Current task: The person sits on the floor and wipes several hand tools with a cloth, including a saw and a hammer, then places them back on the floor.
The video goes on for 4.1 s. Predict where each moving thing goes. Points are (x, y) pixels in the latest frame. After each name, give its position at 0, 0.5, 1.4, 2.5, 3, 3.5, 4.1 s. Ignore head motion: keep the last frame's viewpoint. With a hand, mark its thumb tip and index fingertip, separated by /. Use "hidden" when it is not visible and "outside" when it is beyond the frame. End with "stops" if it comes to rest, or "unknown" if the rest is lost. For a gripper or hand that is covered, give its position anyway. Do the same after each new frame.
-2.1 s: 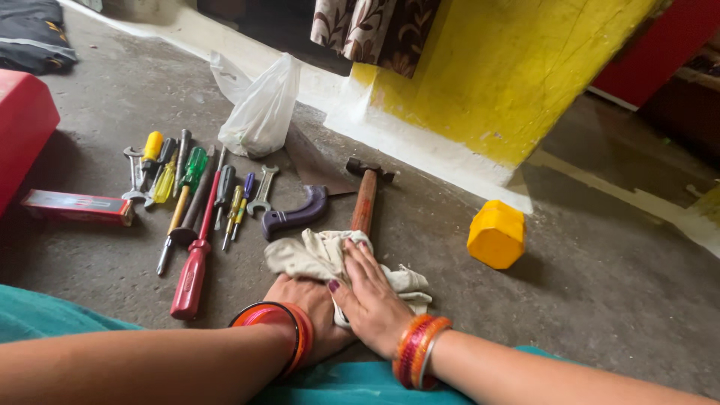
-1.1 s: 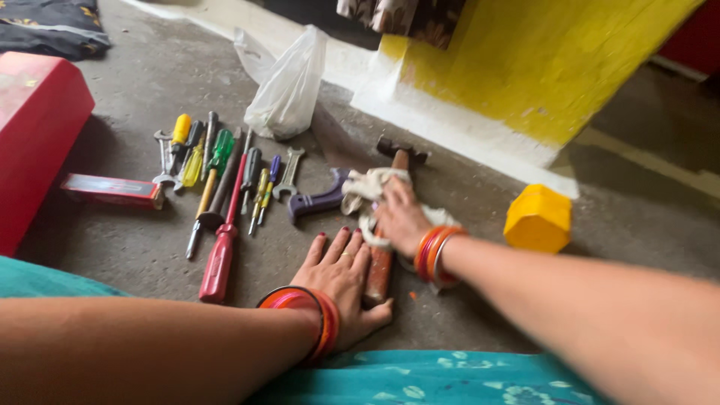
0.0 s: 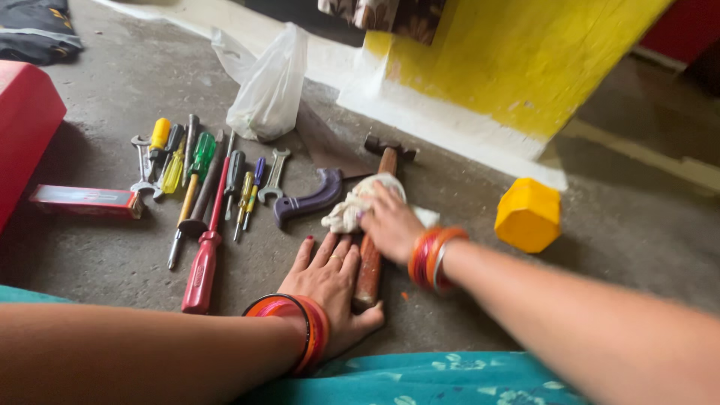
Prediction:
off-white cloth rag: (366, 205) (371, 181) (367, 215) (358, 242) (371, 182) (367, 196) (408, 245)
hammer with wooden handle: (376, 223) (376, 223) (376, 223) (376, 223) (376, 223) (376, 223) (444, 174)
left hand: (381, 312)/(355, 239) (380, 312)/(353, 240) (383, 313)/(358, 242) (384, 310)/(353, 249) (379, 312)/(351, 244) (390, 303)/(356, 237) (409, 286)/(371, 248)
right hand: (361, 220)/(359, 211) (373, 195)/(374, 189) (373, 246)/(374, 207) (373, 254)/(371, 229) (376, 174)/(382, 157) (373, 192)/(385, 175) (431, 232)/(438, 228)

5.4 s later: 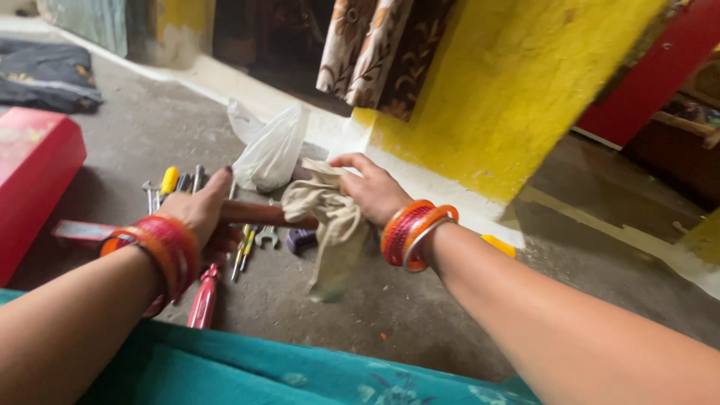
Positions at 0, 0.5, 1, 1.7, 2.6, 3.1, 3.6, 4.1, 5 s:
off-white cloth rag: (328, 219) (251, 250) (383, 285) (302, 248) (263, 227) (363, 280) (325, 249) (359, 277) (276, 244)
hammer with wooden handle: (276, 215) (286, 218) (295, 221) (290, 216) (316, 242) (307, 227) (318, 215) (307, 221) (291, 220)
left hand: (224, 174)/(239, 221) (225, 183)/(224, 209) (211, 172)/(234, 183) (231, 171)/(240, 178) (241, 159)/(232, 174) (250, 170)/(236, 181) (251, 172)/(251, 186) (234, 160)/(232, 171) (229, 150)/(224, 162)
right hand: (344, 183)/(330, 169) (266, 242)/(247, 192) (387, 261)/(385, 236) (313, 233)/(299, 197) (261, 206)/(252, 175) (365, 258)/(359, 225) (314, 236)/(313, 217) (351, 258)/(338, 225) (289, 225)/(288, 192)

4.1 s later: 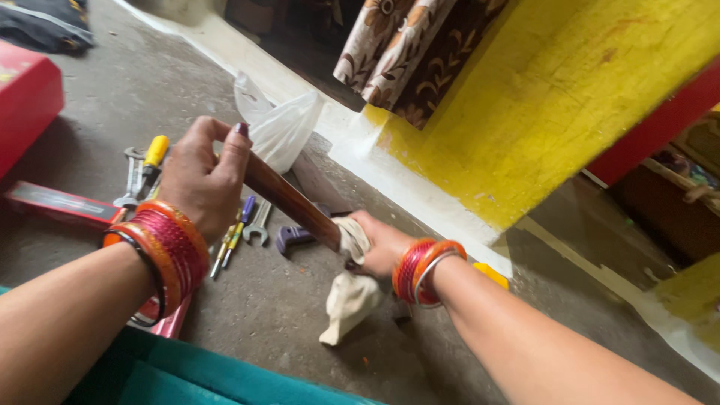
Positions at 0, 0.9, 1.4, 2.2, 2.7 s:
off-white cloth rag: (350, 287) (268, 238) (374, 315) (332, 287) (376, 314)
left hand: (240, 133)/(233, 144) (237, 120)/(227, 132) (248, 117)/(237, 132) (256, 114)/(244, 127) (253, 140)/(240, 165)
right hand: (345, 265)/(337, 226) (288, 219)/(292, 180) (382, 294)/(386, 261) (333, 257)/(349, 219) (391, 297)/(388, 254)

